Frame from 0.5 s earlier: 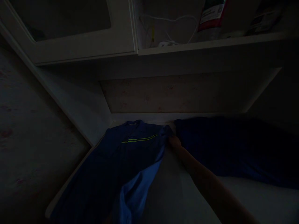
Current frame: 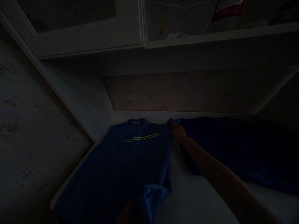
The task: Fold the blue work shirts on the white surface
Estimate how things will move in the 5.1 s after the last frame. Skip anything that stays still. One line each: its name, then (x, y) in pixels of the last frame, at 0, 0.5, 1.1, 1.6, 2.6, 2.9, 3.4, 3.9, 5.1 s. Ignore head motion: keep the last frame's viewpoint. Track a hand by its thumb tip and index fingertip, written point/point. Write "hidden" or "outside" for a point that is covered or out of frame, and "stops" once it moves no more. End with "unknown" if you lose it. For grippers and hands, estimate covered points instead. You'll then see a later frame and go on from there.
blue work shirt with thin yellow stripes: (121, 174) (167, 175) (169, 171) (164, 169) (167, 164) (167, 163) (168, 164) (168, 164) (164, 169)

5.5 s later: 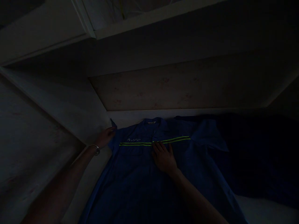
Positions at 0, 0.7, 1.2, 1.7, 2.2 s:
blue work shirt with thin yellow stripes: (154, 174) (157, 174) (157, 174) (159, 176) (161, 178)
left hand: (111, 132)/(111, 129) (135, 140)/(131, 135) stops

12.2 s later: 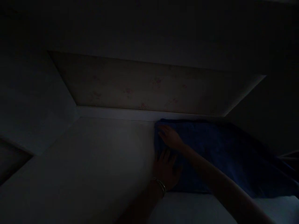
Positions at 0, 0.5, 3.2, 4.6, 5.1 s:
blue work shirt with thin yellow stripes: (189, 157) (189, 157) (92, 200) (80, 177) (80, 177)
left hand: (181, 166)/(178, 153) (155, 161)/(154, 157) (48, 154)/(51, 148) (93, 133)/(92, 127) (160, 146)/(157, 147)
right hand: (160, 133)/(158, 128) (217, 207)/(210, 197) (151, 165)/(147, 158) (150, 180)/(145, 174) (148, 211)/(144, 212)

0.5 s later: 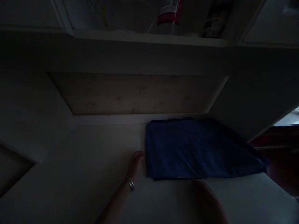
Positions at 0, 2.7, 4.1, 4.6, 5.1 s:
blue work shirt with thin yellow stripes: (178, 149) (91, 193) (79, 174) stops
left hand: (144, 155)/(144, 152) (51, 158)/(53, 153) (90, 138)/(89, 133) (149, 142)/(147, 144) (164, 137)/(166, 139)
right hand: (195, 187)/(192, 180) (140, 158)/(137, 154) (140, 172)/(136, 167) (138, 195)/(135, 196) (140, 184)/(136, 186)

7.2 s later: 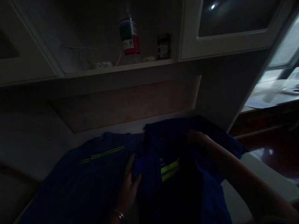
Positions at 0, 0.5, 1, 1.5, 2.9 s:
navy work shirt with wide reflective stripe: (178, 187) (174, 176) (76, 188) (91, 191) (91, 191)
left hand: (139, 170)/(137, 163) (133, 197)/(134, 187) outside (77, 176)/(77, 168) (116, 150)/(117, 144)
right hand: (186, 142)/(184, 134) (182, 136)/(179, 136) (117, 123)/(123, 121) (113, 170)/(112, 154) (166, 140)/(168, 137)

